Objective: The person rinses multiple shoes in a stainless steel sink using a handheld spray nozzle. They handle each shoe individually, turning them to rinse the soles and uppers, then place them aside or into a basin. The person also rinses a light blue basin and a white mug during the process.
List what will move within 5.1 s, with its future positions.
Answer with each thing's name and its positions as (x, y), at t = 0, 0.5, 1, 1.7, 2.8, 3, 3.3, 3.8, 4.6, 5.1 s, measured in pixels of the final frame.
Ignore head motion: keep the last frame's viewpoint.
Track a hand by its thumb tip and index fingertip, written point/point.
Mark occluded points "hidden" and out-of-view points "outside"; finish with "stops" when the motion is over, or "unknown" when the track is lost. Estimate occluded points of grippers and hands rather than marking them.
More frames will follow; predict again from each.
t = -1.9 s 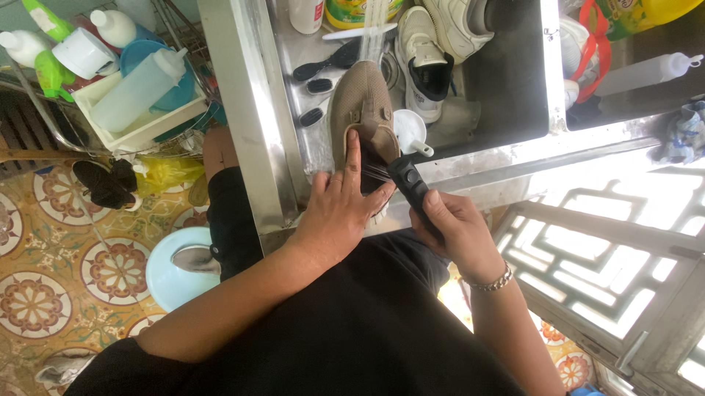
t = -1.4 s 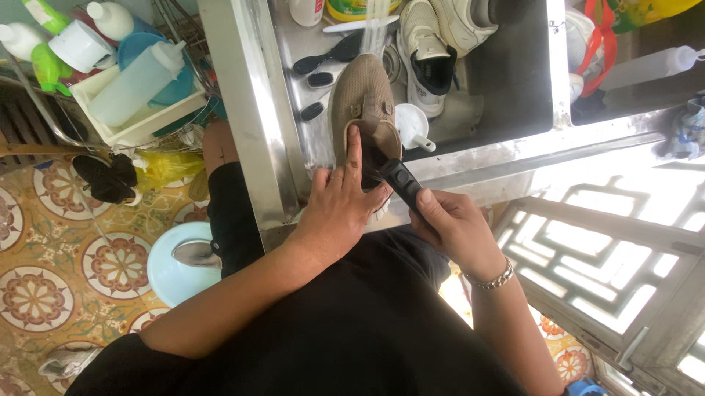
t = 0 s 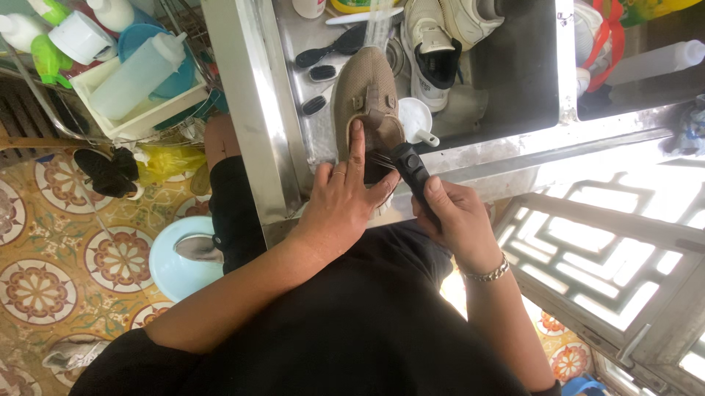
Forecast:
brown slip-on shoe: (367, 112) (366, 114) (370, 127) (414, 111) (399, 90) (382, 107) (362, 73) (389, 61) (372, 97) (372, 68)
black handheld spray nozzle: (416, 179) (414, 171) (462, 148) (448, 146) (441, 106) (422, 109) (420, 118) (496, 172) stops
left hand: (372, 189)/(400, 168) (367, 193)/(400, 171) (366, 182)/(395, 166) (388, 165)/(396, 150) (342, 76)/(375, 92) (367, 80)/(397, 95) (364, 83)/(339, 32) (380, 81)/(367, 21) (371, 76)/(376, 81) (373, 66)/(357, 51)
right hand: (433, 177)/(419, 214) (434, 176)/(413, 207) (430, 151)/(431, 169) (430, 146)/(424, 153) (412, 122)/(426, 108) (403, 118)/(401, 124) (403, 119)/(401, 118) (472, 172)/(471, 155) stops

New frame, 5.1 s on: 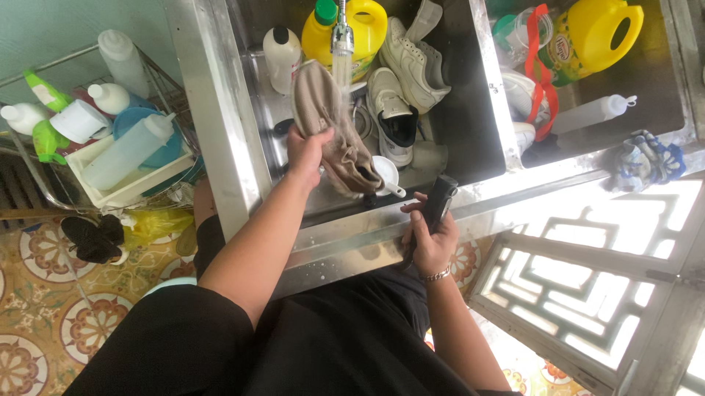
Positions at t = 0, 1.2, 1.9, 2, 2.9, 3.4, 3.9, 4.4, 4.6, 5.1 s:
brown slip-on shoe: (333, 130) (342, 132) (210, 98) (137, 118) (137, 365) hidden hidden hidden hidden hidden
black handheld spray nozzle: (436, 207) (431, 206) (434, 205) (433, 207) (432, 209) (520, 206) (544, 194) (546, 196) (542, 199) (513, 198)
white-grey mesh sneaker: (523, 97) (523, 97) (523, 97) (523, 97) (523, 97) (523, 97) (515, 77) (546, 72) (565, 59) (329, 151)
left hand: (330, 129)/(318, 117) (337, 135)/(329, 138) (195, 98)/(194, 95) (103, 126)/(128, 113) (60, 353)/(21, 373) (422, 163)/(425, 154) (521, 84)/(533, 67) (563, 58)/(565, 42) (587, 36)/(586, 17) (292, 153)/(285, 154)
right hand: (415, 213)/(418, 196) (414, 211)/(416, 194) (415, 212)/(418, 196) (414, 211)/(416, 196) (447, 204)/(417, 194) (547, 207)/(508, 197) (565, 202)/(522, 197) (565, 203)/(523, 198) (560, 205)/(519, 199) (537, 194)/(497, 194)

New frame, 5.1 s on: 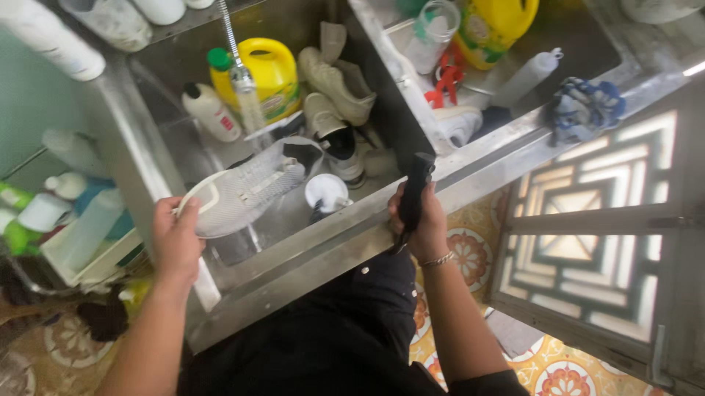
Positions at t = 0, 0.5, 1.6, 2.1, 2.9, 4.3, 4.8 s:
black handheld spray nozzle: (414, 192) (345, 201) (354, 197) (364, 189) stops
left hand: (194, 200)/(192, 202) (184, 215)/(180, 214) (183, 218)/(182, 214) (174, 221)/(173, 217) (173, 223)/(172, 217) (173, 225)/(171, 211) (172, 225)/(166, 214)
right hand: (433, 183)/(399, 192) (362, 189)/(334, 206) (375, 186)/(342, 201) (388, 178)/(349, 195) (390, 177)/(350, 193) (390, 178)/(351, 194) (385, 178)/(347, 195)

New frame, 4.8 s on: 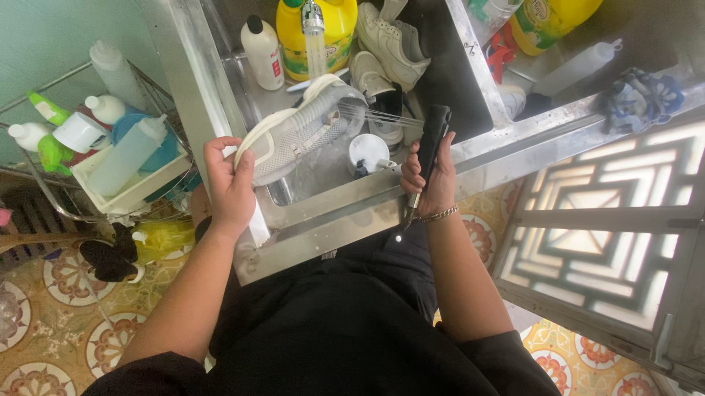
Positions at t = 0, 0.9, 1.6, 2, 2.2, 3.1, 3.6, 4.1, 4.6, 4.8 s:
black handheld spray nozzle: (432, 143) (433, 144) (436, 144) (434, 143) (434, 143) (375, 166) (370, 161) stops
white-grey mesh sneaker: (300, 131) (300, 130) (298, 128) (299, 130) (301, 130) (326, 130) stops
left hand: (247, 154)/(239, 144) (245, 154)/(236, 147) (242, 153)/(232, 147) (244, 155)/(234, 149) (244, 152)/(235, 147) (314, 150)/(318, 147) (316, 150)/(324, 145) (315, 151)/(323, 145) (314, 150)/(322, 143) (318, 148)/(320, 137)
right hand: (457, 136)/(416, 148) (459, 136)/(418, 148) (462, 137)/(420, 149) (461, 136)/(420, 148) (461, 136)/(420, 148) (382, 155)/(372, 179) (378, 151)/(366, 175) stops

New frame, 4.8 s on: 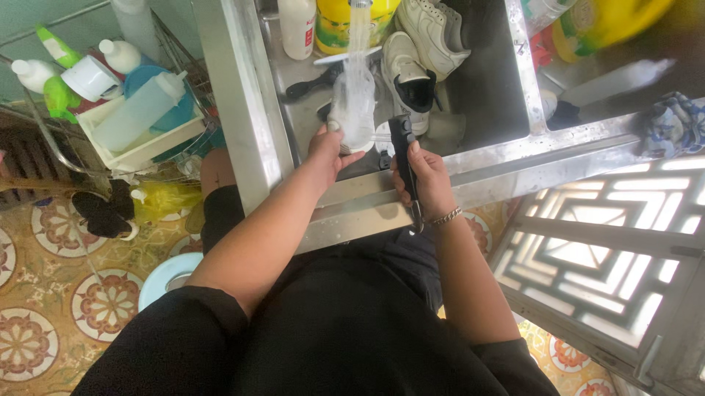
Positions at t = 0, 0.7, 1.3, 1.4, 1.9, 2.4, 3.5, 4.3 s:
black handheld spray nozzle: (403, 152) (419, 146) (424, 150) (421, 152) (432, 153) (432, 153) (427, 155) (453, 163)
white-grey mesh sneaker: (354, 110) (360, 112) (360, 122) (360, 122) (347, 112) (340, 93) outside (163, 312)
left hand: (341, 130)/(344, 119) (340, 139)/(337, 109) (347, 126)/(343, 134) (347, 120)/(344, 133) (350, 123)/(335, 119) (347, 142)/(324, 98) outside (169, 307)/(129, 310)
right hand: (415, 142)/(396, 167) (432, 138)/(407, 160) (444, 142)/(413, 162) (439, 143)/(411, 164) (451, 144)/(420, 159) (449, 144)/(420, 160) (452, 143)/(420, 162) (481, 147)/(448, 159)

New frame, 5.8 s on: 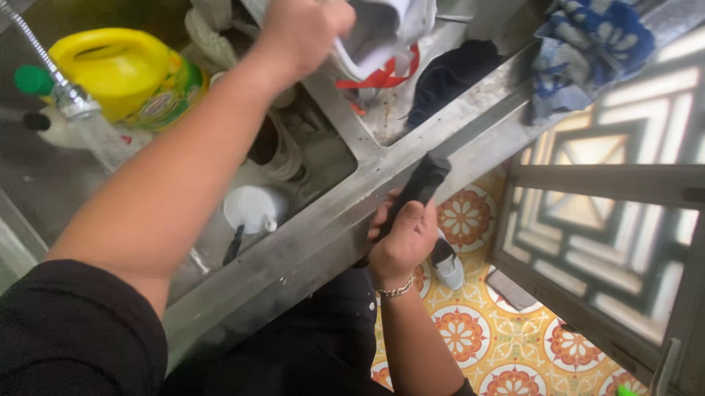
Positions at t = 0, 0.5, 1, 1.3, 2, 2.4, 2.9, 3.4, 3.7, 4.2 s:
black handheld spray nozzle: (415, 196) (393, 196) (394, 188) (402, 177) (410, 181) (402, 194) (169, 263) (138, 288) (128, 301) (161, 199)
white leather sneaker: (380, 33) (154, 218) (210, 218) stops
white-grey mesh sneaker: hidden (315, 39) (315, 39) (352, 23) (379, 35) (155, 17) (112, 233) (146, 223) (152, 212) (156, 218)
left hand: (342, 24)/(337, 12) (127, 237)/(131, 212) (204, 149)/(205, 154) outside outside (63, 65)/(33, 28) (90, 276)/(102, 257) (125, 247)/(145, 232) (101, 232)/(150, 217) (108, 232)/(152, 219)
right hand: (417, 202)/(396, 193) (397, 207)/(376, 199) (393, 199)/(375, 192) (403, 188)/(383, 178) (410, 192)/(391, 182) (402, 200)/(383, 200) (170, 254)/(172, 269) (127, 280)/(143, 289) (121, 292)/(134, 304) (158, 181)/(164, 203)

